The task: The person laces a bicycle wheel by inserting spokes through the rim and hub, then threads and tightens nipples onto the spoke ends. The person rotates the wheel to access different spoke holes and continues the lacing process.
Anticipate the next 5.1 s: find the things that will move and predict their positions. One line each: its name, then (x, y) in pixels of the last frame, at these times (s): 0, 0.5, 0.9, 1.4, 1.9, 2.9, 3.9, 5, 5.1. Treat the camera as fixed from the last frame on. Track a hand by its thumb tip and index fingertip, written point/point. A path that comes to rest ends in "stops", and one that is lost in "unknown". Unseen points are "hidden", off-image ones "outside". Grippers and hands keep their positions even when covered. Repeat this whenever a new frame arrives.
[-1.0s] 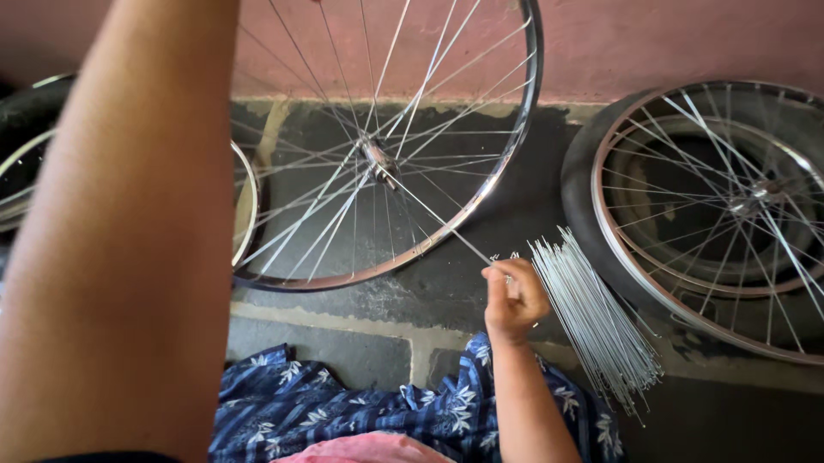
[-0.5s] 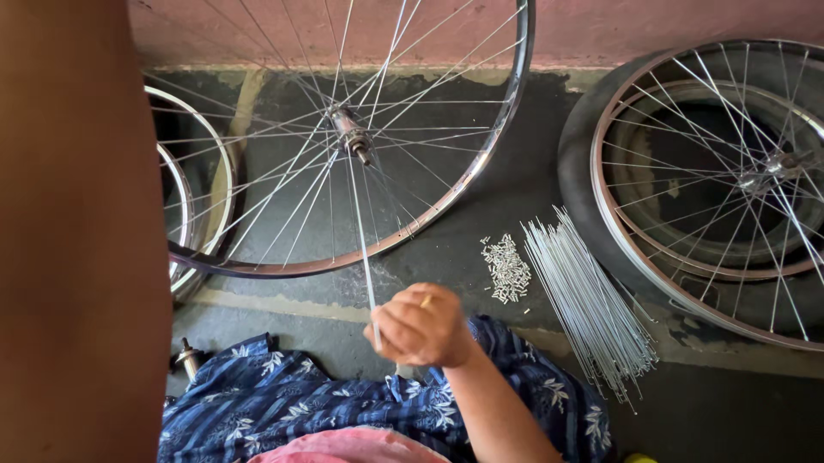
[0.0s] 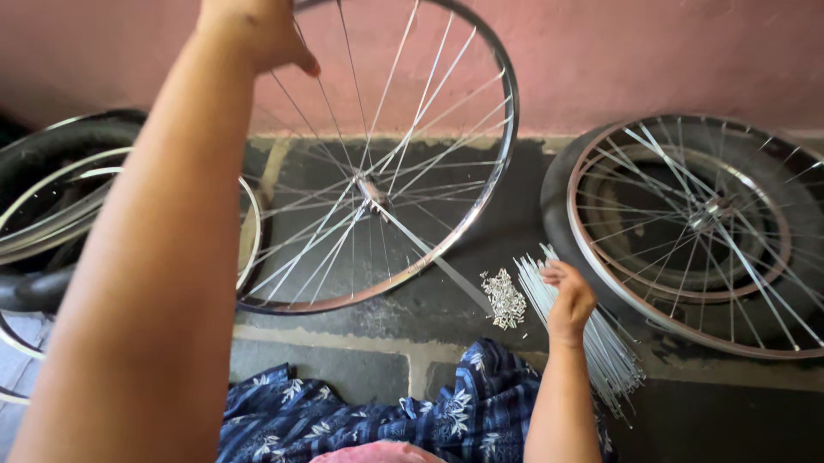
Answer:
partly laced bicycle wheel: (366, 174) (349, 195) (350, 201) (348, 199) (349, 198) (341, 209) stops
left hand: (314, 75)/(289, 16) (298, 115)/(309, 14) (296, 122)/(304, 22) (289, 121)/(290, 18) (290, 120)/(291, 21) (267, 136)/(265, 31) (266, 134)/(261, 40) (268, 134)/(266, 33) (268, 133)/(264, 30)
right hand: (563, 272)/(553, 259) (561, 319)/(571, 313) (580, 317)/(580, 317) (579, 318)/(580, 318) (569, 301)/(566, 298) (441, 260)/(439, 244) (427, 265)/(426, 246) (566, 302)/(572, 280) (581, 311)/(587, 295)

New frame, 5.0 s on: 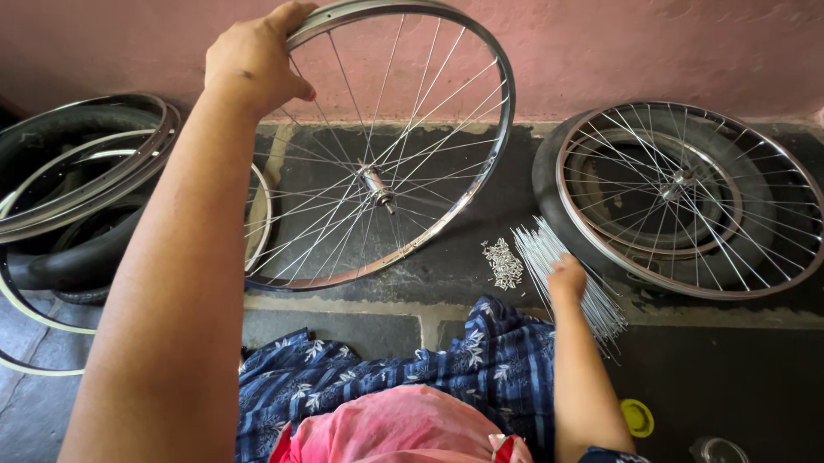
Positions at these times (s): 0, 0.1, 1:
right hand: (556, 263)/(561, 244) (569, 270)/(574, 258) (544, 277)/(548, 259)

